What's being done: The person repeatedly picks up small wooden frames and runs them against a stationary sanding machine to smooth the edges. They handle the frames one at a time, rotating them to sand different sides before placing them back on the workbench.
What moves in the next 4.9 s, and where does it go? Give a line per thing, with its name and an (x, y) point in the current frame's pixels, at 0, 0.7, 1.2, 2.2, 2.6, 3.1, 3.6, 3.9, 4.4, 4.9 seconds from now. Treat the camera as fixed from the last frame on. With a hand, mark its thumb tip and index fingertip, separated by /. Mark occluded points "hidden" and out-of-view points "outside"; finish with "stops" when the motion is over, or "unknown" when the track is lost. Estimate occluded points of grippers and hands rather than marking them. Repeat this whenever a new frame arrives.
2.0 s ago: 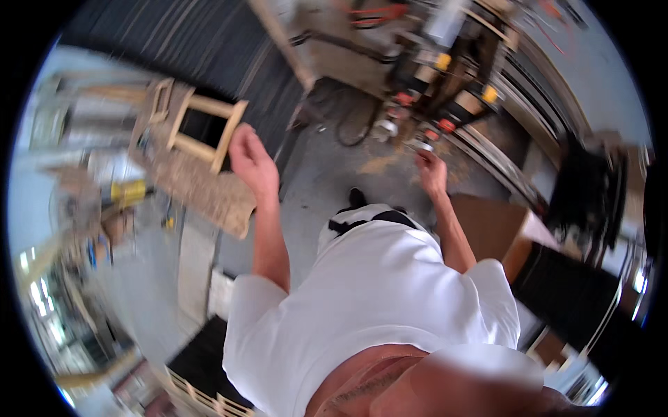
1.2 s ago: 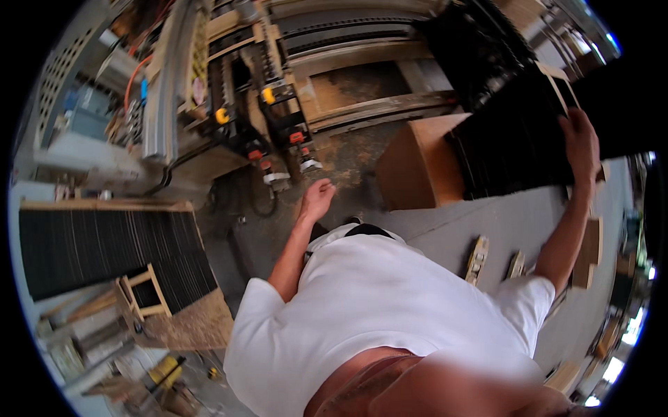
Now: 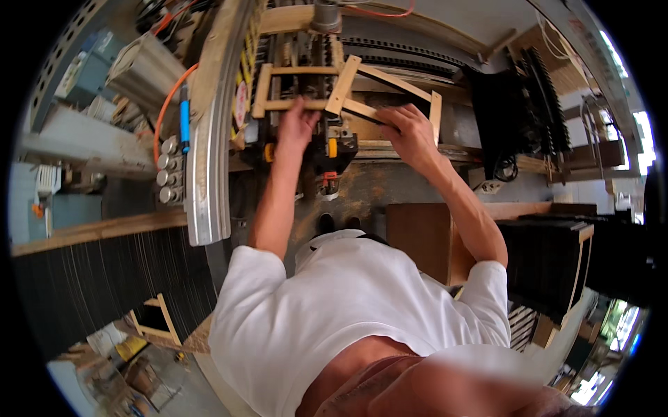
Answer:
small wooden frame with black edges: (299, 90) (288, 221) (284, 230) (254, 283) (181, 358) (152, 316) (149, 328) stops
small wooden frame with black edges: (384, 99) (290, 61) (286, 55) (294, 44) (272, 50) (300, 57) stops
small wooden frame with black edges: (579, 271) (579, 271) (579, 271) (579, 271) (579, 271) (579, 271) (579, 271) (579, 271) (579, 271) (582, 254)
left hand: (299, 100)/(302, 97) (289, 240)/(286, 234) (286, 243)/(284, 240) (269, 294)/(260, 289) (189, 373)/(187, 367) (151, 323)/(154, 325) (170, 304)/(153, 301) (167, 301)/(150, 296) (162, 300)/(140, 294) (282, 204)/(272, 191)
right hand: (385, 128)/(382, 115) (294, 79)/(282, 72) (289, 69)/(281, 63) (293, 65)/(285, 56) (268, 77)/(267, 66) (307, 235)/(306, 228) (317, 255)/(317, 248) (336, 254)/(336, 248) (464, 244)/(468, 233) (575, 266)/(581, 259)

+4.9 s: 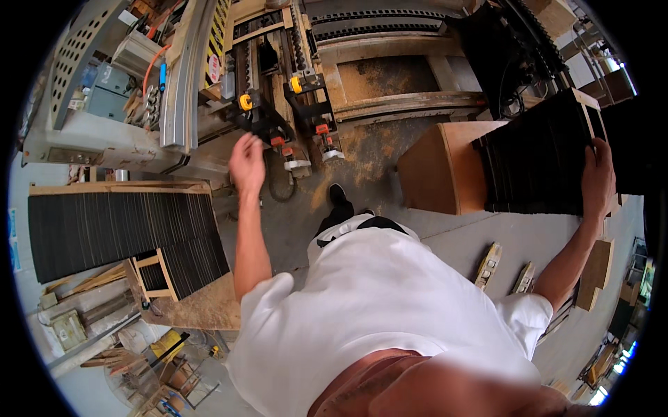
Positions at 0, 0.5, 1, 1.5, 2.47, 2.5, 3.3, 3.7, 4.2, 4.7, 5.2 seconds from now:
small wooden frame with black edges: (259, 25) (260, 28) (273, 83) (268, 155) (265, 189) (264, 190) (180, 302) (161, 275) (152, 281) stops
small wooden frame with black edges: (595, 130) (553, 76) (284, 35) (254, 31) (250, 29) (251, 26) (223, 37) (224, 57) (224, 57) (224, 57) hidden
left hand: (257, 141)/(249, 134) (254, 37)/(257, 43) (268, 106)/(274, 101) (273, 185)/(272, 180) (273, 206)/(272, 206) (273, 208)/(272, 208) (183, 325)/(183, 318) (159, 294)/(163, 295) (174, 268)/(164, 267) (175, 268)/(161, 268) (271, 336)/(268, 337)
right hand: (592, 147)/(597, 139) (542, 96)/(545, 80) (290, 50)/(283, 45) (261, 45)/(251, 42) (258, 40)/(251, 39) (259, 40)/(252, 39) (232, 39)/(231, 34) (288, 157)/(285, 154) (318, 195)/(319, 190) (339, 195)/(343, 196) (269, 293)/(268, 290)

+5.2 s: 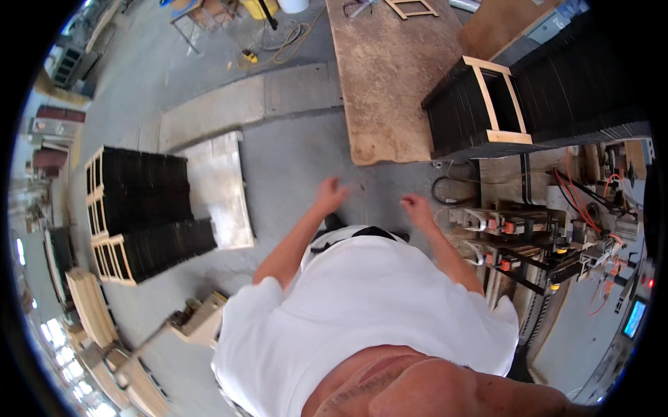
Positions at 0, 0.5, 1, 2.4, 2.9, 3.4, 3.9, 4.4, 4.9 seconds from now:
small wooden frame with black edges: (411, 6) (411, 6) (411, 6) outside outside outside outside (518, 13) (561, 51)
left hand: (346, 190)/(337, 180) (257, 208)/(255, 212) (233, 104)/(233, 105) outside outside outside outside (516, 2)/(514, 4) (551, 36)/(551, 38)
right hand: (404, 203)/(403, 199) (333, 113)/(334, 111) (375, 32)/(379, 32) outside outside outside outside (520, 15)/(520, 18) (567, 53)/(567, 57)

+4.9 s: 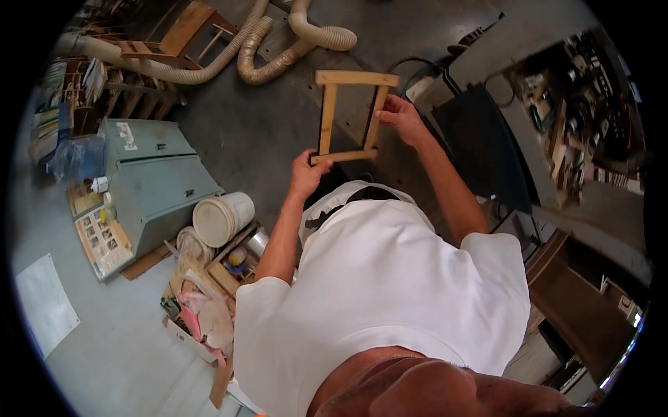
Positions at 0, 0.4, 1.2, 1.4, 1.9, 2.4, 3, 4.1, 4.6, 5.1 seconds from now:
small wooden frame with black edges: (351, 117) outside outside outside outside outside hidden hidden hidden hidden
left hand: (328, 159)/(324, 153) (303, 1)/outside outside outside outside outside unknown
right hand: (378, 108)/(374, 99) outside outside outside outside outside unknown

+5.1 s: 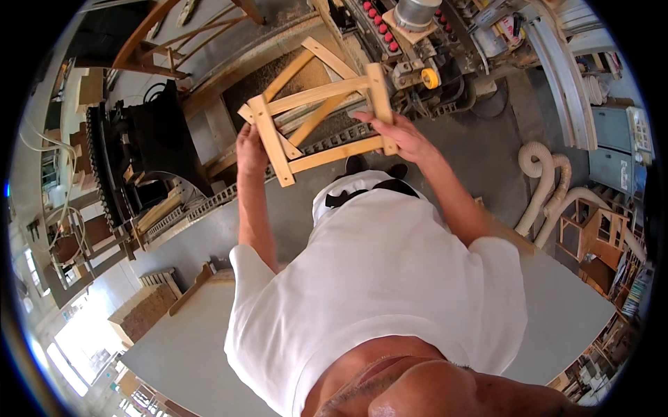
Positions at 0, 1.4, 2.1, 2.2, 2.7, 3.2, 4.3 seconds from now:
small wooden frame with black edges: (322, 125) (337, 5) (415, 9) stops
small wooden frame with black edges: (303, 94) (413, 177) (411, 189) stops
left hand: (257, 120)/(267, 121) (309, 29)/(313, 30) (382, 18)/(386, 20) (382, 18)/(387, 20) (386, 21)/(393, 25) (383, 20)/(389, 23) (386, 21)/(396, 28)
right hand: (376, 122)/(362, 116) (428, 182)/(426, 177) (421, 200)/(420, 194) (421, 201)/(421, 195) (423, 194)/(421, 189) (418, 200)/(418, 195) (419, 194)/(418, 190)

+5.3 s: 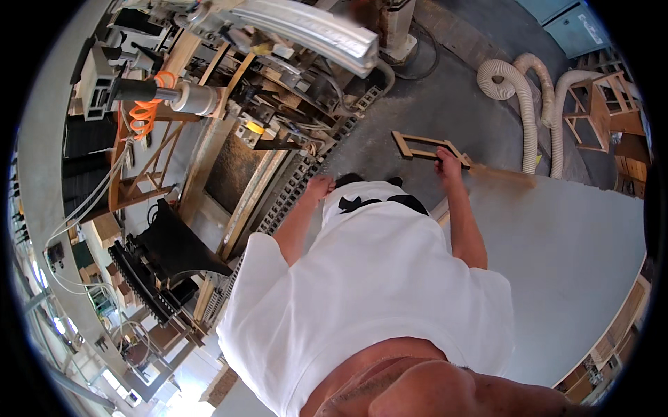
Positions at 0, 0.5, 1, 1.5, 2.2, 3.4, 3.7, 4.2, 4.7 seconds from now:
small wooden frame with black edges: (431, 150) (467, 78) (497, 3) outside outside hidden hidden outside outside
left hand: (331, 178)/(334, 182) (379, 150)/(373, 152) (423, 41)/(425, 46) outside outside unknown
right hand: (438, 150)/(437, 146) (471, 76)/(469, 73) (506, 13)/(502, 10) outside outside outside outside outside outside

